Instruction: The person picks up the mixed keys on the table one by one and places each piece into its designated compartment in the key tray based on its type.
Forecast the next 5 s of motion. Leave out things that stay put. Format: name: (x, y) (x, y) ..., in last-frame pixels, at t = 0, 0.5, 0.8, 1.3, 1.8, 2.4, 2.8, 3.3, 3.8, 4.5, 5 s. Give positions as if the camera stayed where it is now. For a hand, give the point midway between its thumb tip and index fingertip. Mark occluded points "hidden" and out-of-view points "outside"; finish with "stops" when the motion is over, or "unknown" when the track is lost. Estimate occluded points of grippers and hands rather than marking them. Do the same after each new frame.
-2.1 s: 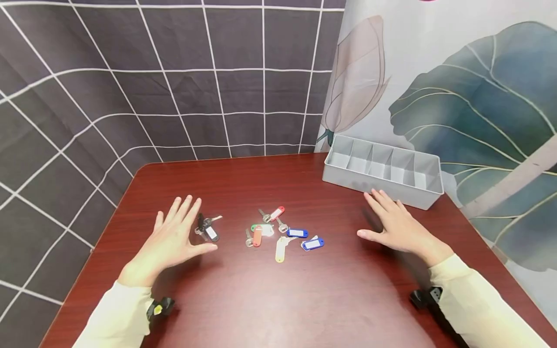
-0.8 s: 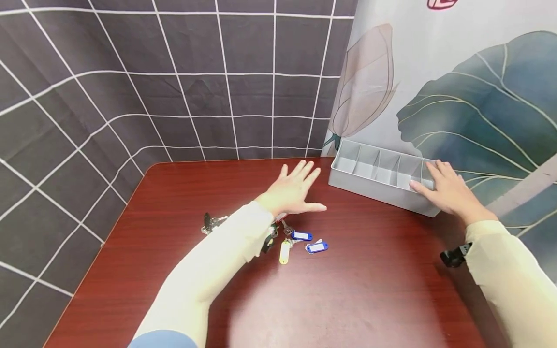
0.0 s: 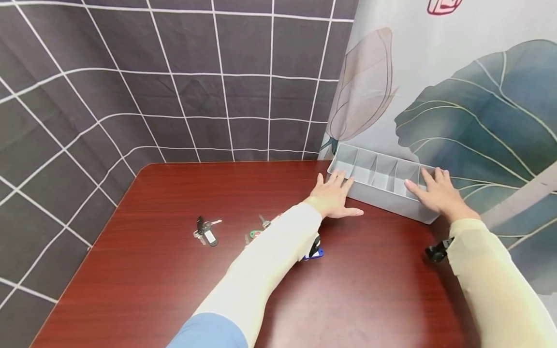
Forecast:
gray five-compartment key tray: (386, 183) (384, 183) (383, 182) (374, 185) (355, 187) (334, 186) (315, 188) (296, 188) (287, 190) stops
right hand: (421, 175) (421, 174) (419, 175) (407, 176) (390, 178) (366, 178) (347, 178) (327, 178) (316, 178) (321, 176) (334, 184)

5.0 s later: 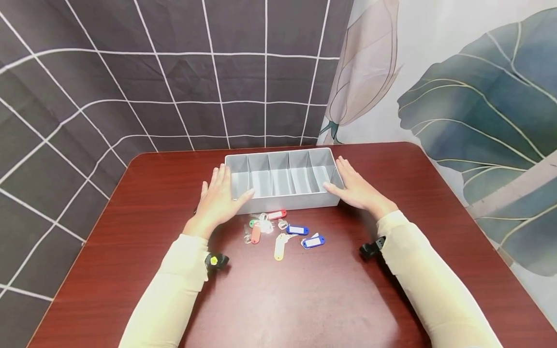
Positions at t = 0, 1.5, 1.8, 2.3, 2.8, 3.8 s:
right hand: (334, 172) (324, 193) (321, 216) (322, 239) (325, 241) (323, 233)

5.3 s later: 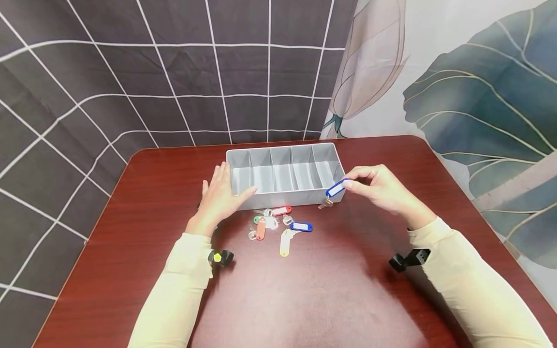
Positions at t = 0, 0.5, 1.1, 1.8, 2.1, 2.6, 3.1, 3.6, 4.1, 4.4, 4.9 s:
key with blue tag: (335, 190) (342, 168) (340, 157) (332, 168) (333, 171) (331, 181) stops
right hand: (347, 186) (354, 160) (352, 150) (342, 160) (342, 163) (342, 163) (343, 165) (346, 171) (343, 184) (338, 194) (324, 209)

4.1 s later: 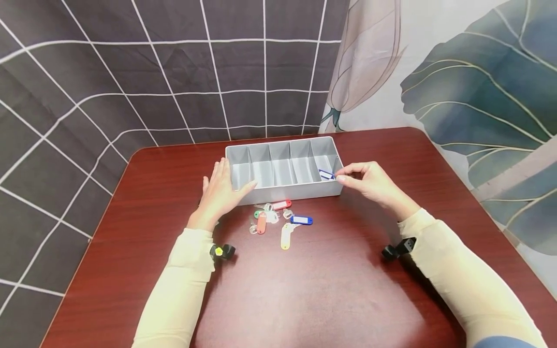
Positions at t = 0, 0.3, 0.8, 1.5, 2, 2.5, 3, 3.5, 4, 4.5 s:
key with blue tag: (299, 219) (299, 219) (299, 219) (299, 219) (298, 220) (299, 221) (301, 223) (301, 222) (304, 216) (311, 207)
right hand: (341, 177) (336, 187) (322, 203) (310, 216) (309, 222) (312, 224) (313, 224) (311, 220) (316, 213) (321, 204)

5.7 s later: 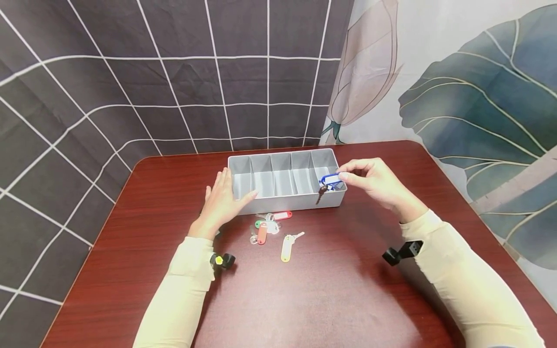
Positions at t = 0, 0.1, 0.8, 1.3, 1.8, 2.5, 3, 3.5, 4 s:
key with blue tag: (330, 181) (332, 177) (336, 162) (337, 158) (334, 161) (330, 168) (327, 171) (330, 174) (323, 182)
right hand: (342, 176) (344, 172) (348, 158) (348, 153) (345, 156) (340, 161) (335, 163) (334, 163) (339, 162)

